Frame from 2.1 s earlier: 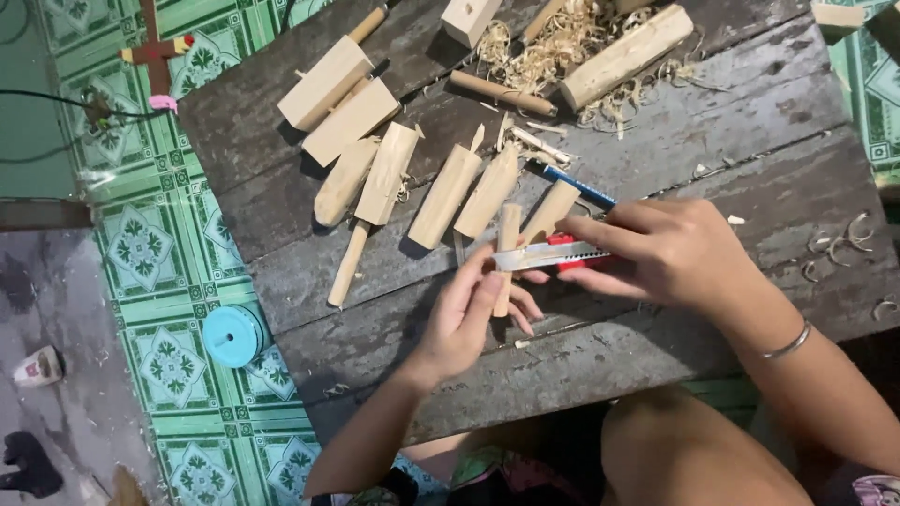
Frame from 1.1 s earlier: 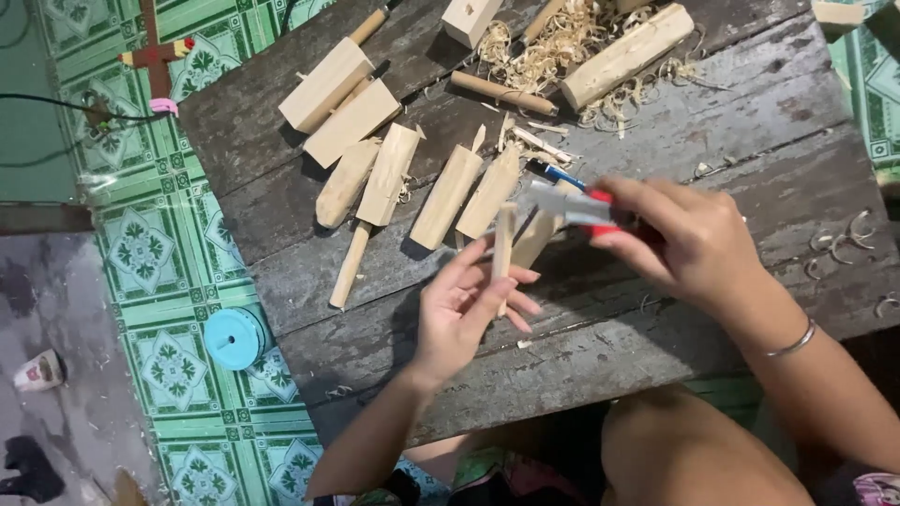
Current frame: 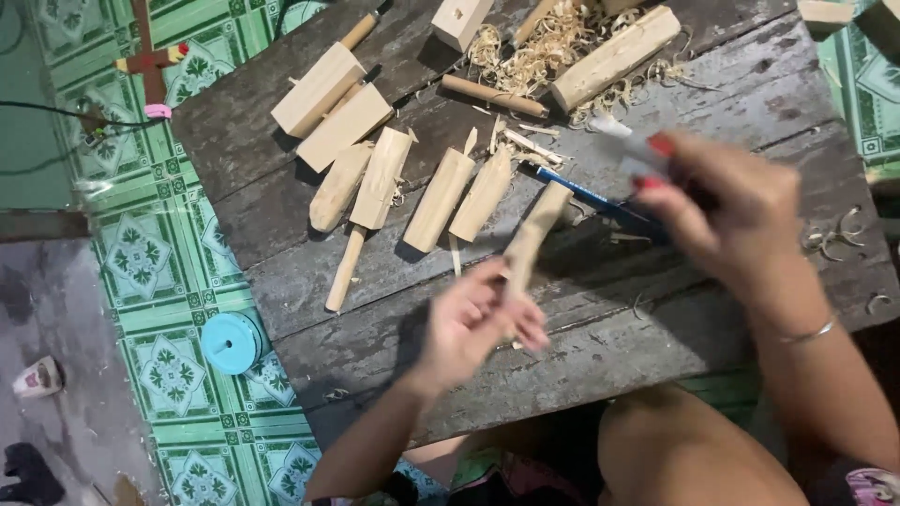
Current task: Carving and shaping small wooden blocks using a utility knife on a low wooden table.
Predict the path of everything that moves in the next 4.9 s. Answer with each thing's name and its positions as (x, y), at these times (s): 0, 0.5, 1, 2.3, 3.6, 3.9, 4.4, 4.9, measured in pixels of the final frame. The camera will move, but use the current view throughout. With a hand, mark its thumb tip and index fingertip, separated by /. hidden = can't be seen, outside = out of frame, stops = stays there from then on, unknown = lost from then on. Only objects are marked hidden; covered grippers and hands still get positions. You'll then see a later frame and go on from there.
red utility knife: (644, 155) (564, 242) (559, 242) (554, 243) (563, 234) (552, 274) (559, 259) (627, 190)
thin whittled wooden stick: (520, 274) (467, 256) (492, 250) (503, 260) (510, 265) (510, 260) (511, 264) (555, 294)
left hand: (521, 309)/(525, 265) (479, 267)/(482, 244) (484, 271)/(477, 251) (500, 294)/(501, 237) (518, 293)/(522, 244) (526, 308)/(511, 239) (523, 307)/(511, 238) (548, 333)/(560, 336)
right hand: (646, 186)/(645, 151) (573, 266)/(576, 210) (568, 265)/(572, 213) (559, 267)/(566, 211) (572, 263)/(575, 208) (561, 298)/(557, 242) (566, 285)/(571, 228) (616, 204)/(639, 165)

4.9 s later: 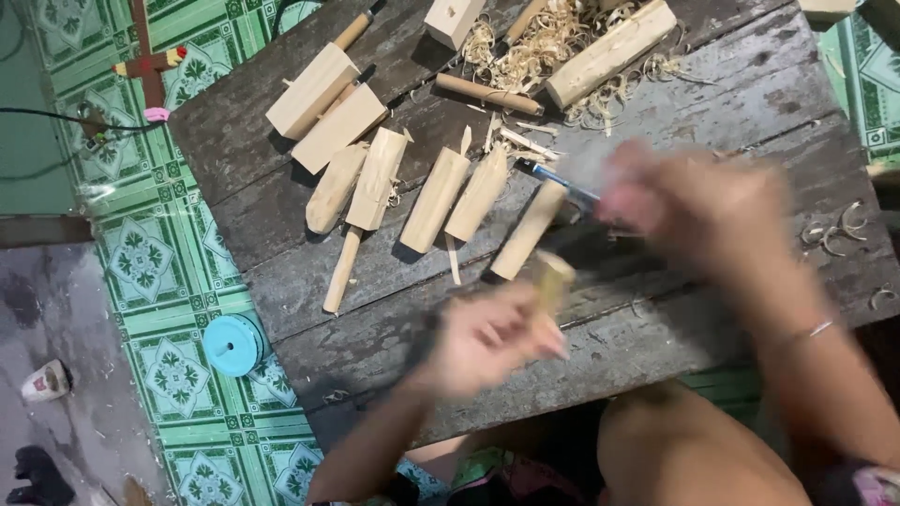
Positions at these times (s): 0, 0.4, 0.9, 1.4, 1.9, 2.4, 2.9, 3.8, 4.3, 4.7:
red utility knife: (619, 190) (569, 261) (557, 274) (603, 213) (563, 283) (559, 285) (576, 247) (581, 261) (567, 302) (563, 289)
thin whittled wooden stick: (548, 295) (517, 278) (517, 274) (543, 294) (517, 277) (510, 269) (525, 287) (520, 280) (518, 271) (514, 275)
left hand: (542, 334)/(555, 337) (519, 315)/(507, 249) (524, 312)/(534, 268) (543, 336)/(552, 295) (526, 318)/(526, 253) (529, 325)/(518, 241) (537, 333)/(531, 248) (529, 320)/(532, 250) (530, 338)/(507, 245) (524, 339)/(512, 246)
right hand: (608, 203)/(631, 164) (584, 284)/(575, 237) (565, 300)/(566, 241) (599, 230)/(598, 194) (573, 309)/(567, 252) (567, 310)/(566, 253) (585, 276)/(588, 221) (593, 291)/(592, 237) (579, 324)/(574, 270) (574, 314)/(576, 259)

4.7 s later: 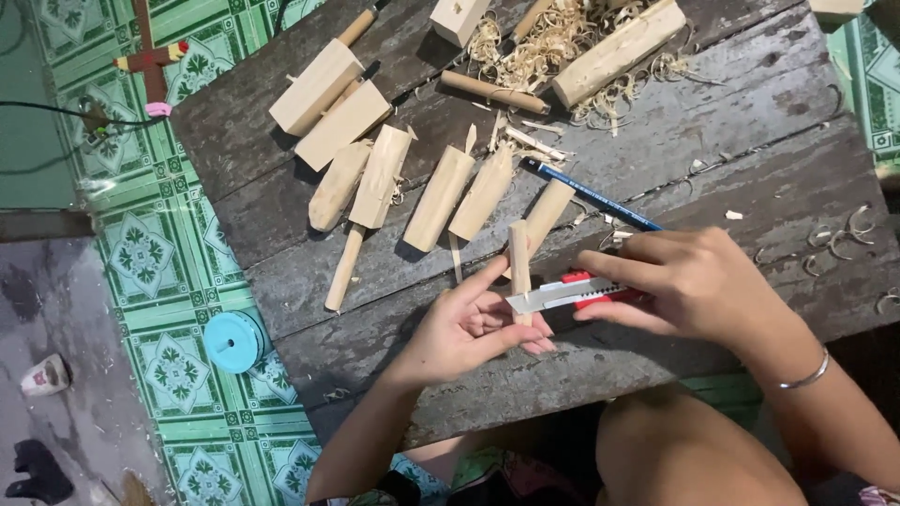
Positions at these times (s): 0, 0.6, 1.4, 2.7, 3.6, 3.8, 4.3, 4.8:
red utility knife: (570, 291) (633, 194) (597, 290) (564, 295) (662, 189) (546, 261) (540, 270) (624, 199)
thin whittled wooden stick: (520, 275) (563, 318) (492, 311) (516, 277) (530, 278) (504, 263) (494, 257) (523, 271)
left hand: (530, 340)/(519, 246) (563, 390)/(569, 380) (518, 322)/(529, 300) (515, 316)/(527, 249) (530, 313)/(519, 256) (499, 284)/(530, 276) (491, 284)/(494, 227) (523, 302)/(519, 247)
right hand: (581, 316)/(584, 260) (634, 217)/(654, 191) (563, 315)/(563, 293) (569, 314)/(568, 257) (661, 222)/(664, 179) (562, 285)/(551, 234) (551, 291)/(551, 246) (626, 221)/(619, 182)

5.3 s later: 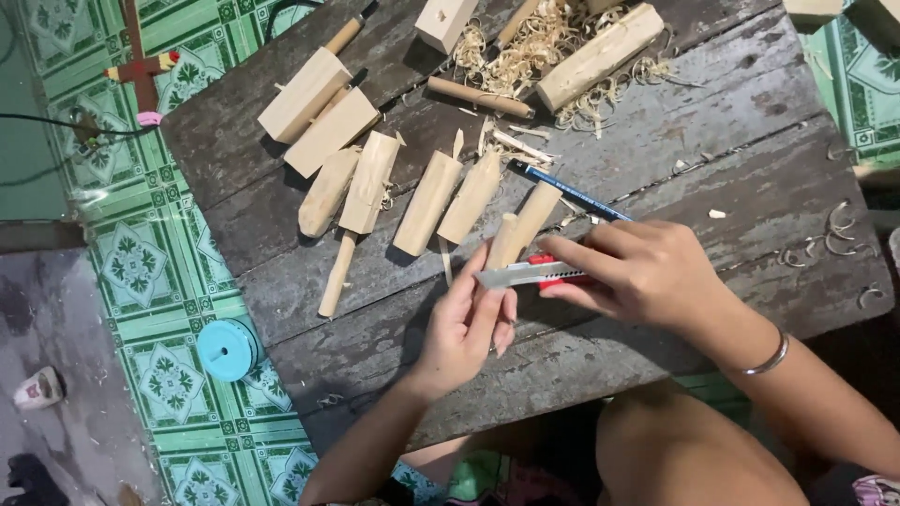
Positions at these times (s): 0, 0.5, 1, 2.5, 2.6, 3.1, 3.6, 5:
red utility knife: (539, 273) (546, 253) (557, 271) (549, 282) (551, 274) (547, 286) (551, 267) (702, 150)
thin whittled wooden stick: (496, 259) (497, 261) (506, 266) (505, 277) (504, 274) (498, 272) (499, 268) (545, 296)
left hand: (496, 289)/(491, 234) (497, 294)/(492, 239) (501, 297)/(519, 251) (492, 293)/(511, 242) (490, 291)/(507, 243) (479, 285)/(501, 239) (480, 286)/(501, 239) (522, 317)/(549, 276)
right hand: (548, 284)/(549, 247) (555, 269)/(556, 226) (562, 296)/(562, 242) (556, 303)/(563, 251) (564, 288)/(568, 250) (556, 302)/(556, 263) (556, 286)/(563, 249) (694, 177)/(707, 123)

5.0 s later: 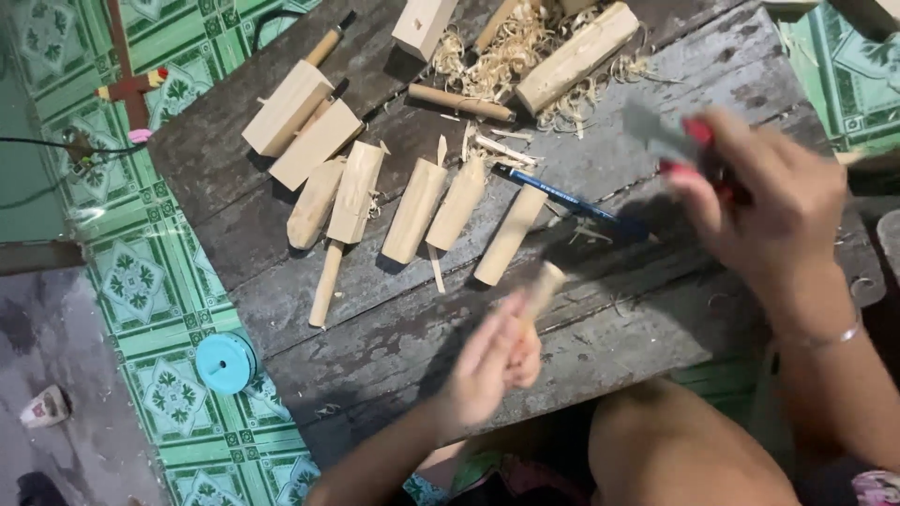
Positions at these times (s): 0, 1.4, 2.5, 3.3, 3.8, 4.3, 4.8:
red utility knife: (685, 149) (536, 298) (549, 275) (578, 213) (534, 266) (536, 261) (523, 281)
thin whittled wooden stick: (537, 299) (494, 288) (493, 286) (480, 271) stops
left hand: (514, 322)/(541, 280) (468, 284)/(512, 255) (471, 289)/(514, 262) (466, 288)/(498, 307) (480, 296)/(505, 263) (478, 306)/(487, 263) (475, 301)/(489, 262)
right hand: (678, 176)/(690, 121) (545, 321)/(550, 271) (558, 296)/(566, 246) (581, 238)/(587, 192) (545, 281)/(545, 237) (545, 274)/(544, 226) (535, 300)/(530, 255)

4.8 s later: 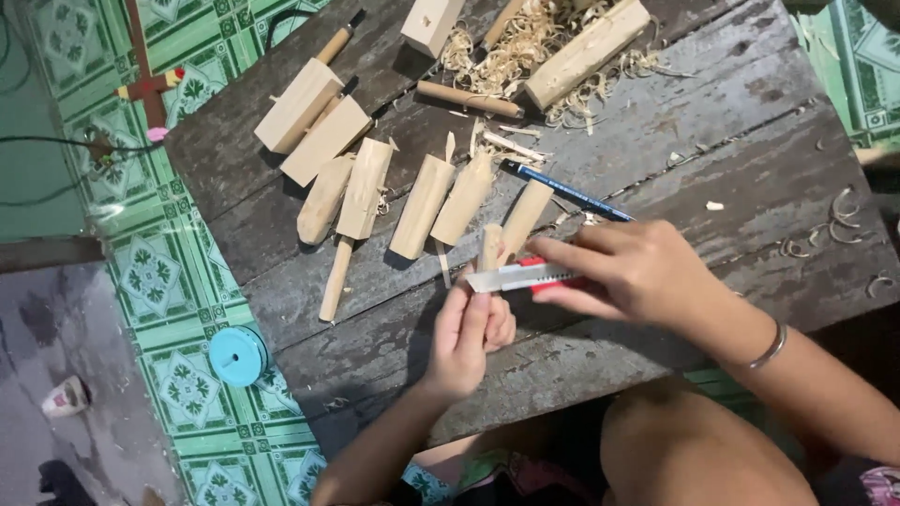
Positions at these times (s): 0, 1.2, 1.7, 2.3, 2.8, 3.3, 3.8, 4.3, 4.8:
red utility knife: (529, 275) (545, 276) (542, 268) (651, 178) (638, 181) (628, 187) (620, 193) (615, 198) (613, 202)
thin whittled wooden stick: (487, 264) (500, 275) (494, 267) (469, 290) (463, 249) (475, 267) stops
left hand: (480, 296)/(495, 257) (495, 305)/(510, 257) (490, 299)/(518, 274) (468, 304)/(459, 273) (460, 265)/(417, 233) (423, 238)/(398, 205) (345, 233)/(278, 225) (328, 215)/(312, 201) (316, 222)/(301, 210)
right hand: (541, 295)/(536, 250) (556, 297)/(558, 241) (550, 291)/(558, 233) (636, 200)/(658, 152) (628, 206)/(654, 160) (619, 209)/(647, 163) (616, 215)/(640, 170) (613, 217)/(634, 181) (610, 225)/(630, 186)

